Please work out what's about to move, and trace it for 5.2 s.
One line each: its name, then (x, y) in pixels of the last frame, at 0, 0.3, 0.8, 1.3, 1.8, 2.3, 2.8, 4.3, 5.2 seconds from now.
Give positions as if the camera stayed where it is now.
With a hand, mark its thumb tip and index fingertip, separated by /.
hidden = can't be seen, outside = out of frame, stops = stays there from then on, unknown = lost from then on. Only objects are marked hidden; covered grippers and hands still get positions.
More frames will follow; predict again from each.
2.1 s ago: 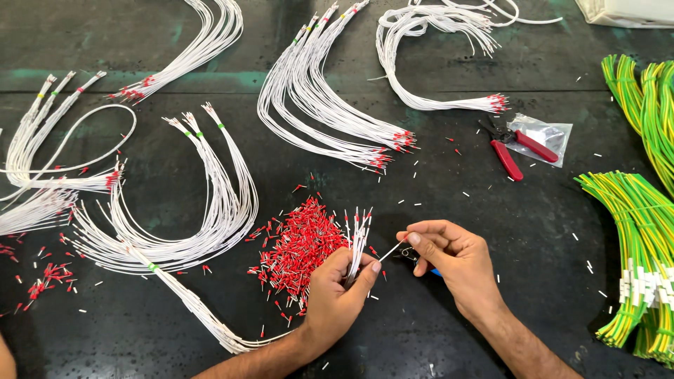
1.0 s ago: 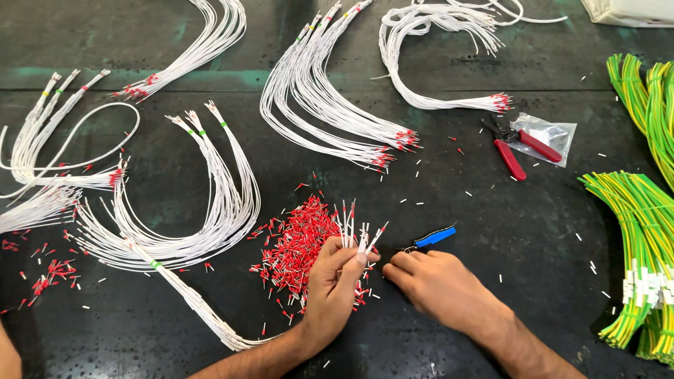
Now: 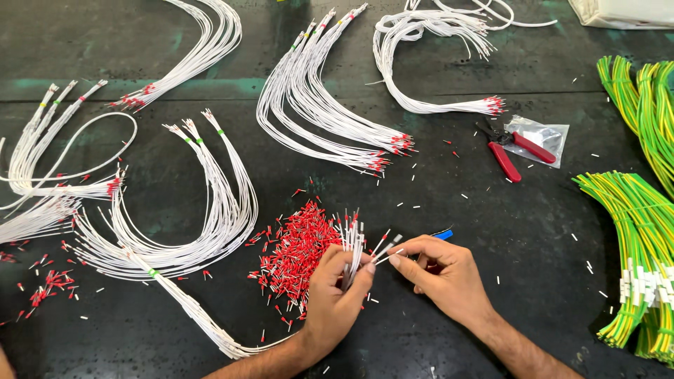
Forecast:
small red ferrule: hidden hidden hidden hidden (398, 249) (391, 253) (400, 249) (382, 242) hidden
right hand: (398, 262)/(394, 256) (401, 267)/(401, 256) (405, 266)/(409, 260) (448, 215)/(446, 204) (408, 246)/(401, 239) (403, 256)/(398, 250) (403, 251)/(402, 235) (375, 280)/(376, 270) (381, 282)/(375, 268)

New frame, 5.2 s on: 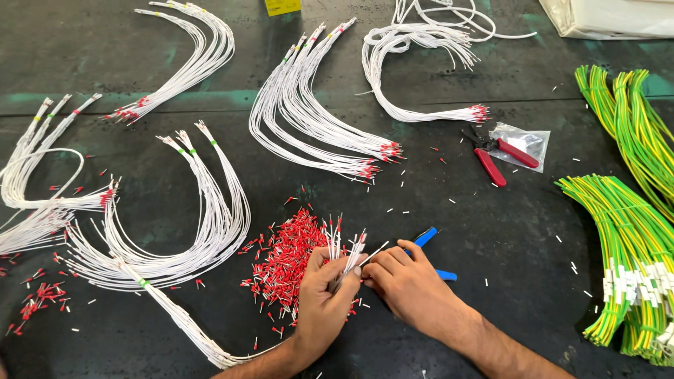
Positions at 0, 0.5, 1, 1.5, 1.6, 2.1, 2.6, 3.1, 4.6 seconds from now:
left hand: (354, 273)/(361, 262) (350, 267)/(352, 273) (356, 270)/(359, 272) (361, 274)/(361, 272) (362, 273)/(361, 272) (368, 278)/(369, 276) (358, 269)/(357, 273) (361, 272)/(359, 276) (362, 273)/(359, 277)
right hand: (372, 287)/(366, 273) (373, 281)/(373, 270) (383, 264)/(380, 254) (398, 266)/(395, 255) (398, 266)/(396, 256) (408, 254)/(412, 246) (412, 245)/(404, 230) (396, 259)/(393, 248) (404, 243)/(399, 239)

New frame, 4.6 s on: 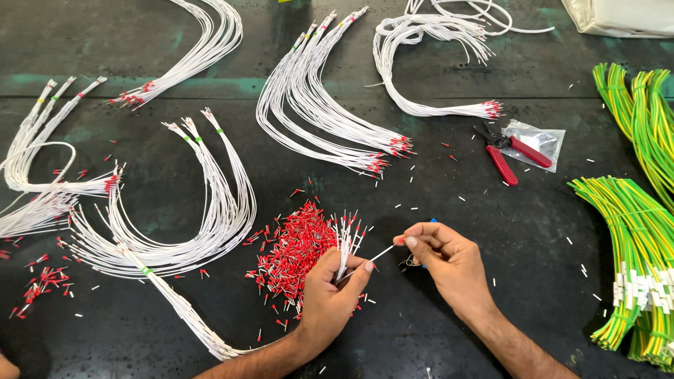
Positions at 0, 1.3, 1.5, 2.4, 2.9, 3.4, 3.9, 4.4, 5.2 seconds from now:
small red ferrule: (400, 242) (380, 236) (385, 240) (377, 230) (379, 232) (379, 230) hidden hidden hidden
left hand: (368, 268)/(365, 272) (354, 267)/(353, 270) (346, 267)/(360, 277) (365, 270)/(362, 267) (364, 269)/(359, 272) (366, 271)/(360, 273) (367, 271)/(367, 268) (359, 267)/(370, 272) (371, 278)/(374, 271)
right hand: (412, 239)/(406, 235) (377, 277)/(375, 267) (383, 275)/(382, 267) (394, 269)/(388, 250) (396, 264)/(386, 246) (394, 274)/(381, 261) (395, 273)/(382, 248) (403, 259)/(401, 243) (392, 272)/(390, 265)

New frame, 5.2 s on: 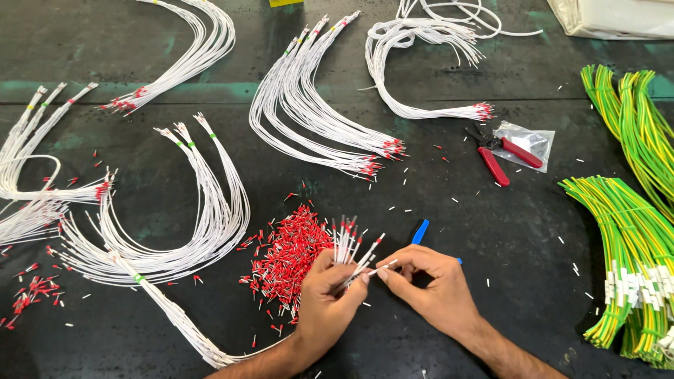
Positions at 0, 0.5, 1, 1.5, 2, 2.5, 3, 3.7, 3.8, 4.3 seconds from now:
left hand: (366, 280)/(368, 273) (374, 284)/(370, 275) (357, 263)/(354, 263) (366, 271)/(363, 271) (369, 273)/(364, 270) (369, 272)/(365, 270) (346, 266)/(345, 260) (359, 275)/(362, 271) stops
right hand: (386, 274)/(384, 267) (389, 279)/(395, 272) (436, 233)/(429, 223) (400, 263)/(390, 251) (400, 260)/(394, 250) (392, 273)/(386, 257) (358, 321)/(349, 295) (386, 269)/(390, 252) (389, 264)/(392, 251) (394, 268)/(389, 251)

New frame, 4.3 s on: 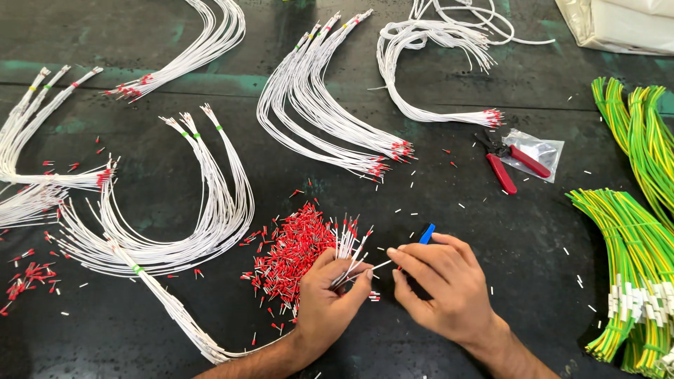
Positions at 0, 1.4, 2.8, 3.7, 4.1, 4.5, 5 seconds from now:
small red ferrule: hidden (396, 253) (384, 262) (376, 243) (373, 240) hidden hidden
left hand: (368, 276)/(369, 270) (366, 274)/(367, 273) (367, 274)/(365, 275) (351, 267)/(362, 279) (360, 270)/(364, 265) (359, 279)/(364, 275) (376, 282)/(374, 271)
right hand: (399, 271)/(395, 253) (404, 254)/(395, 243) (397, 262)/(387, 252) (377, 296)/(377, 286) (394, 270)/(394, 257) (394, 277)/(391, 265) (403, 276)/(403, 266)

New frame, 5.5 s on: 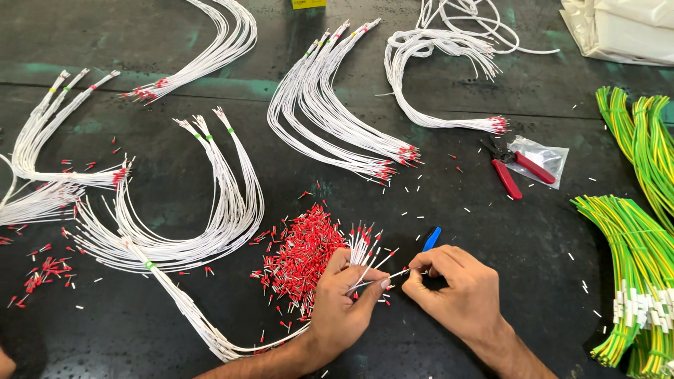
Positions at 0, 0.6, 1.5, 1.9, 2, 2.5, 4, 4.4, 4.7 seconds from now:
small red ferrule: hidden hidden hidden (405, 257) (405, 257) (403, 259) (381, 247) hidden hidden
left hand: (385, 285)/(384, 274) (374, 270)/(372, 267) (376, 274)/(374, 269) (377, 276)/(375, 271) (377, 276)/(375, 273) (378, 275)/(376, 272) (347, 263)/(366, 269) (369, 274)/(375, 276) (373, 273)/(371, 276)
right hand: (417, 268)/(422, 263) (417, 259)/(411, 248) (403, 276)/(399, 273) (417, 256)/(408, 252) (416, 255)/(407, 252) (414, 257)/(406, 254) (386, 296)/(385, 285) (387, 296)/(384, 282) (390, 295)/(392, 287)

